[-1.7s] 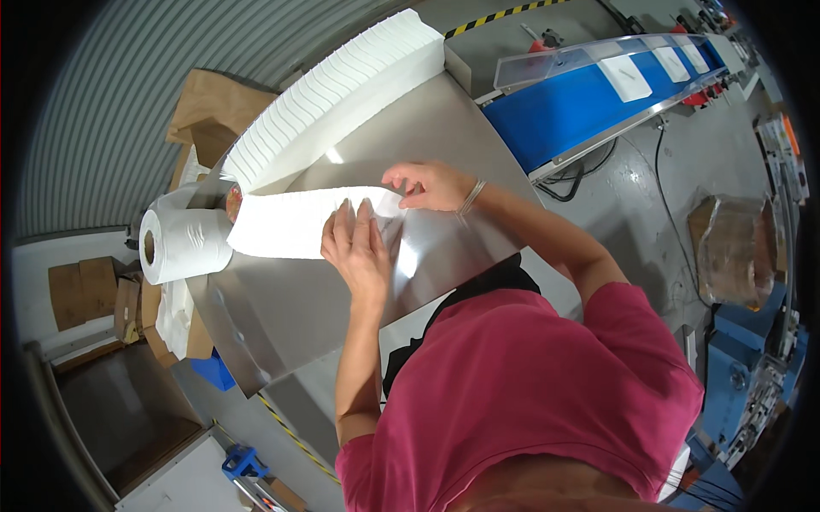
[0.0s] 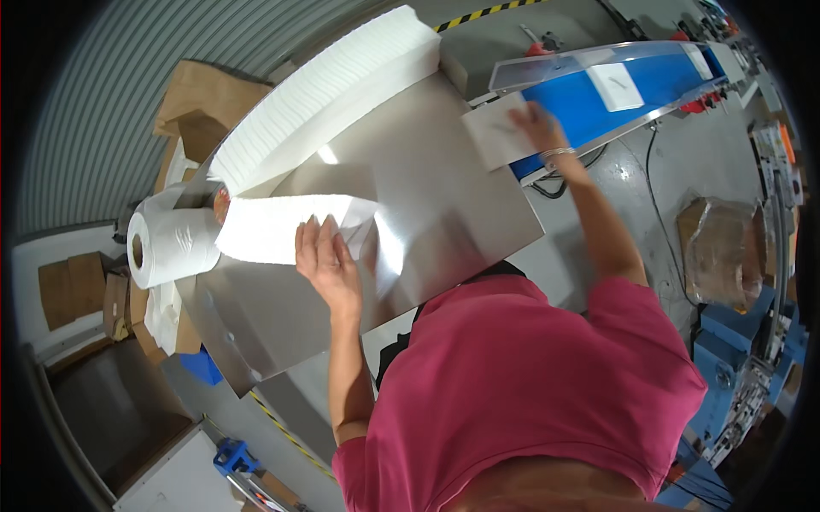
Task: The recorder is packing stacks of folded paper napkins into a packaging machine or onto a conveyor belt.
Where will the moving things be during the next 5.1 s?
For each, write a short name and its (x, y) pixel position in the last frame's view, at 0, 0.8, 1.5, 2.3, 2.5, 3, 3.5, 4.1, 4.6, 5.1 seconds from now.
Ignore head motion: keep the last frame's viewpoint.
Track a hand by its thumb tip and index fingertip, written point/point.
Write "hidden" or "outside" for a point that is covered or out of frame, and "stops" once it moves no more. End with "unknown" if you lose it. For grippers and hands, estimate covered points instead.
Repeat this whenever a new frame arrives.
short row of folded white napkins: (290, 228) (276, 233) (281, 231) (281, 229) (280, 231) (270, 228) (272, 231) (268, 231) stops
white napkin stack: (500, 131) (689, 53) (689, 53) (689, 53) (689, 53) (689, 53) hidden hidden hidden hidden
white napkin stack: hidden (339, 224) (519, 112) (632, 71) (632, 71) (632, 71) (632, 71) (632, 71) hidden hidden
white napkin stack: hidden hidden hidden (487, 126) (682, 52) stops
white napkin stack: hidden hidden hidden hidden hidden (361, 203) (641, 56) stops
white napkin stack: hidden hidden hidden hidden hidden hidden hidden (418, 172) (606, 81) (606, 81)
white napkin stack: hidden hidden hidden hidden hidden hidden hidden hidden (298, 225) (458, 142)
left hand: (333, 244)/(326, 225) (341, 241)/(338, 223) (327, 237)/(322, 219) (315, 239)/(307, 219) (317, 240)/(312, 222) (312, 237)/(299, 218) (310, 242)/(306, 225) (298, 240)/(289, 223) (310, 241)/(305, 225) (291, 238)/(280, 221)
right hand: (504, 117)/(515, 118) (370, 218)/(354, 193) (514, 104)/(525, 82) (504, 116)/(517, 106) (487, 116)/(493, 91) (380, 193)/(380, 180) (453, 141)/(449, 114) (444, 140)/(436, 140) (351, 216)/(333, 191) (484, 122)/(490, 109)

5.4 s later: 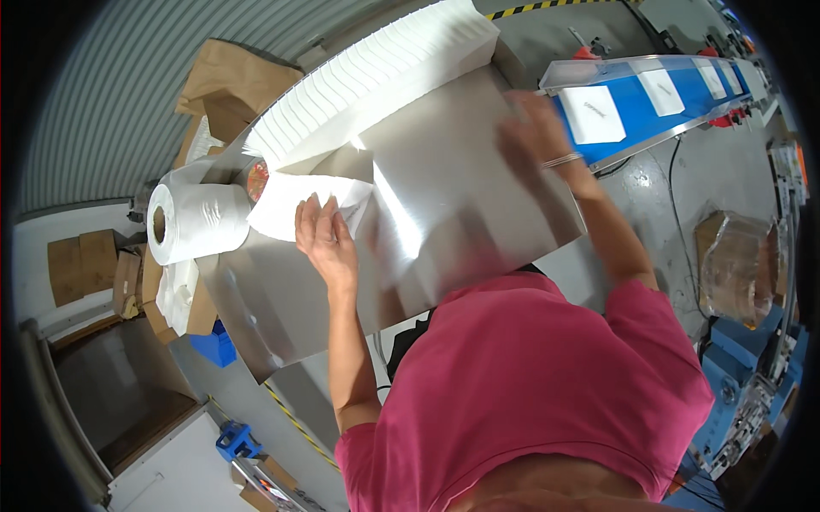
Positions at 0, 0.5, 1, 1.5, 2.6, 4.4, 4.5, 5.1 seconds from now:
short row of folded white napkins: (305, 206) (294, 203) (302, 204) (293, 201) (466, 202) (483, 192) stops
white napkin stack: hidden (371, 198) (577, 116) (647, 99) (647, 99) hidden hidden hidden
white napkin stack: hidden hidden hidden (351, 198) (628, 100) hidden hidden hidden
left hand: (336, 218)/(332, 201) (331, 213)/(319, 196) (323, 219)/(319, 202) (336, 219)/(326, 205) (467, 217)/(422, 206) (502, 229)/(508, 199) (501, 230)/(509, 198) (499, 230)/(512, 204)
right hand: (507, 123)/(508, 99) (379, 189)/(373, 171) (553, 104)/(567, 82) (363, 205)/(348, 185) (620, 83)/(629, 71) (521, 195)/(516, 175) stops

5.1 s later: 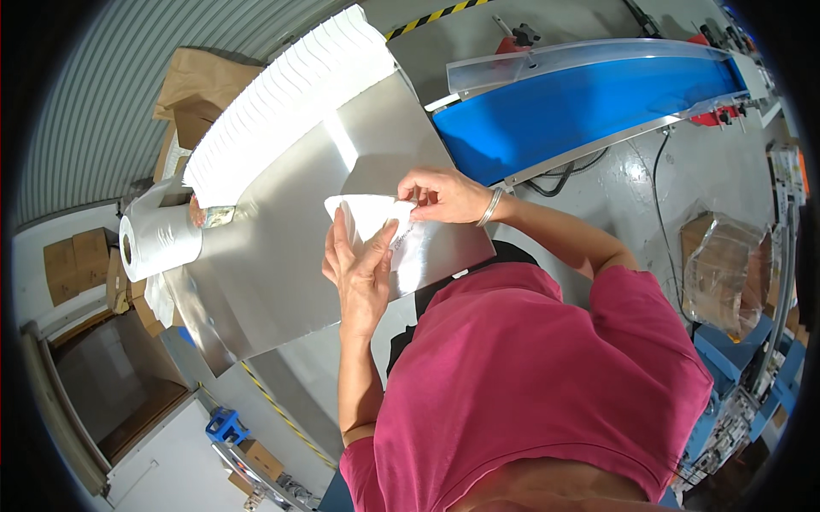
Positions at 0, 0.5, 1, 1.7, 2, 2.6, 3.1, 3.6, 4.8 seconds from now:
short row of folded white napkins: (366, 219) (365, 217) (362, 216) (359, 214) (366, 218) (354, 214) (360, 218) (348, 212) (340, 223)
white napkin stack: hidden hidden hidden (408, 223) (505, 121) (622, 87) (622, 87) (622, 87) hidden
white napkin stack: hidden hidden hidden hidden hidden (381, 225) (515, 121) (730, 88) (730, 88)
white napkin stack: hidden hidden hidden hidden hidden hidden hidden (383, 217) (645, 80)
right hand: (413, 219)/(406, 198) (412, 216)/(403, 200) (412, 216)/(402, 201) (423, 218)/(410, 201) (514, 104)/(523, 102) (401, 218)/(382, 195) (525, 96)/(541, 82) (398, 214)/(382, 192) (451, 128)/(455, 122)

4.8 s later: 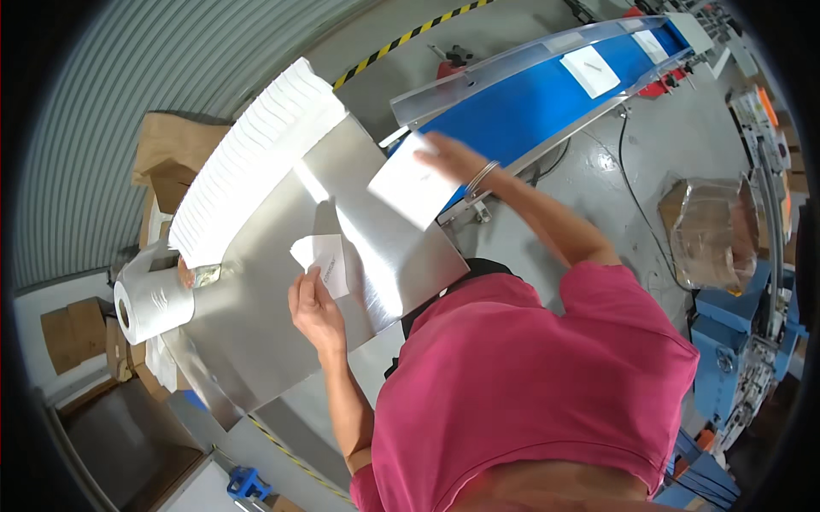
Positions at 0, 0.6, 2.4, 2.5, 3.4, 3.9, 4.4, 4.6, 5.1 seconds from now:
short row of folded white napkins: (322, 261) (376, 238) hidden hidden hidden hidden hidden hidden hidden
long row of folded white napkins: (256, 160) (256, 160) (256, 160) (256, 160) (244, 170) (233, 176) (261, 242) (280, 283) (317, 287)
small can with orange lid: (200, 274) (200, 274) hidden hidden (219, 254) (205, 250) (220, 296) (232, 336) (233, 365)
white napkin stack: (416, 179) (526, 102) hidden hidden hidden hidden hidden hidden hidden
left hand: (317, 280)/(316, 269) (366, 261)/(351, 242) (452, 298)/(456, 278) (457, 302)/(460, 282) (195, 248)/(200, 252) (195, 226)/(197, 227) (222, 282)/(220, 275) (234, 321)/(231, 313) (326, 304)/(288, 288)
right hand: (414, 155)/(418, 149) (396, 266)/(358, 207) (501, 322)/(510, 303) (508, 331)/(518, 314) (340, 63)/(372, 55) (289, 106)/(328, 79) (325, 185)/(361, 155) (350, 235)/(392, 198) (403, 191)/(407, 206)

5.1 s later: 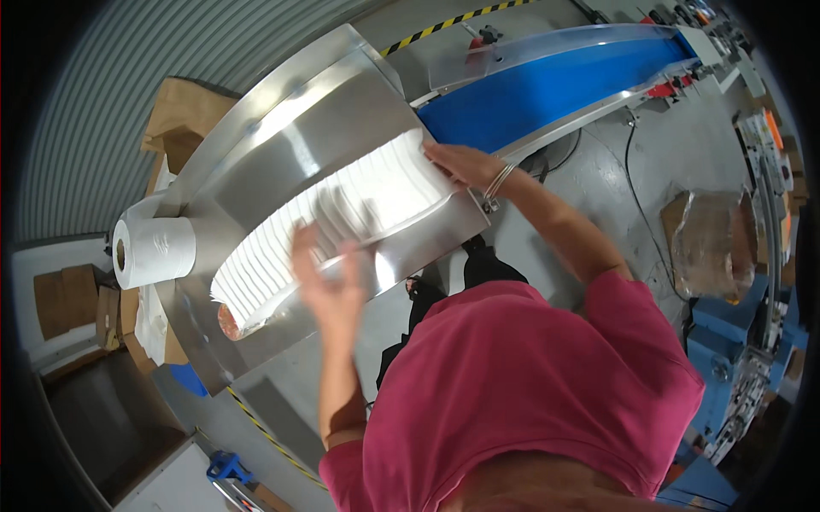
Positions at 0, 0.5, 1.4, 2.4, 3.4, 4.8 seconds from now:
long row of folded white napkins: (333, 228) (434, 115) (411, 106) (384, 121) (352, 157) (326, 171)
white napkin stack: hidden (467, 130) (503, 94) (628, 45) (628, 45) hidden
white napkin stack: hidden hidden hidden (425, 150) (579, 62) (579, 62)
white napkin stack: hidden hidden hidden hidden (447, 131) (637, 39)
left hand: (339, 247)/(302, 228) (425, 200)/(402, 169) (414, 199)/(397, 175) (405, 205)/(397, 185) (382, 212)/(361, 197) (375, 215)/(349, 202)
right hand: (424, 145)/(423, 166) (421, 157)/(411, 138) (489, 88)/(503, 65) (420, 176)/(395, 154) (439, 123)/(443, 122) (400, 177)/(390, 164)

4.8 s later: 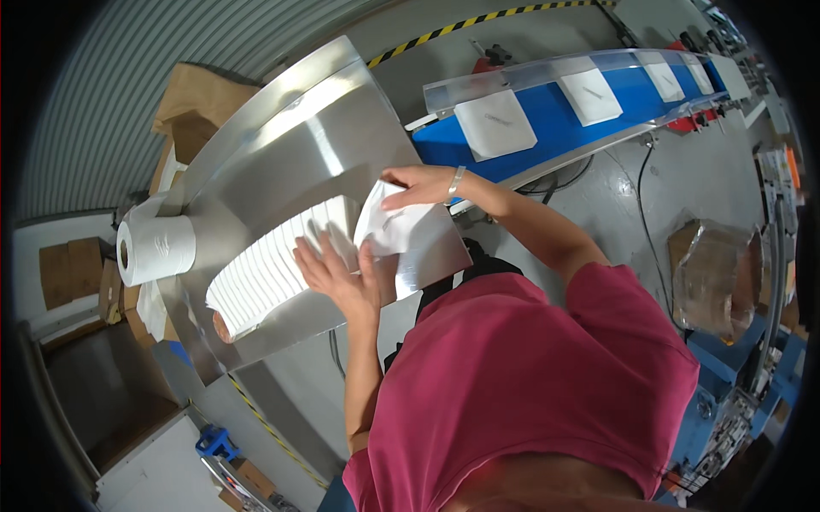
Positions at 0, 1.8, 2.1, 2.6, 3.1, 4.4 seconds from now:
long row of folded white napkins: (282, 265) (279, 269) (274, 273) (272, 269) (265, 270) (260, 279)
white napkin stack: (391, 218) (673, 73) (673, 73) (673, 73) hidden hidden
white napkin stack: hidden (491, 129) (553, 104) stops
white napkin stack: hidden hidden (340, 230) (468, 135) (566, 104) (566, 104)
white napkin stack: hidden hidden hidden hidden (334, 236) (608, 88)
left hand: (359, 246)/(334, 232) (333, 254)/(318, 238) (341, 255)/(334, 237) (331, 253)/(317, 240) (331, 253)/(315, 239) (313, 265)/(301, 251)
right hand: (389, 206)/(382, 189) (499, 111)/(506, 111) (421, 178)/(406, 148) (480, 116)/(492, 116) (359, 221)/(350, 202) (427, 142)/(428, 111)

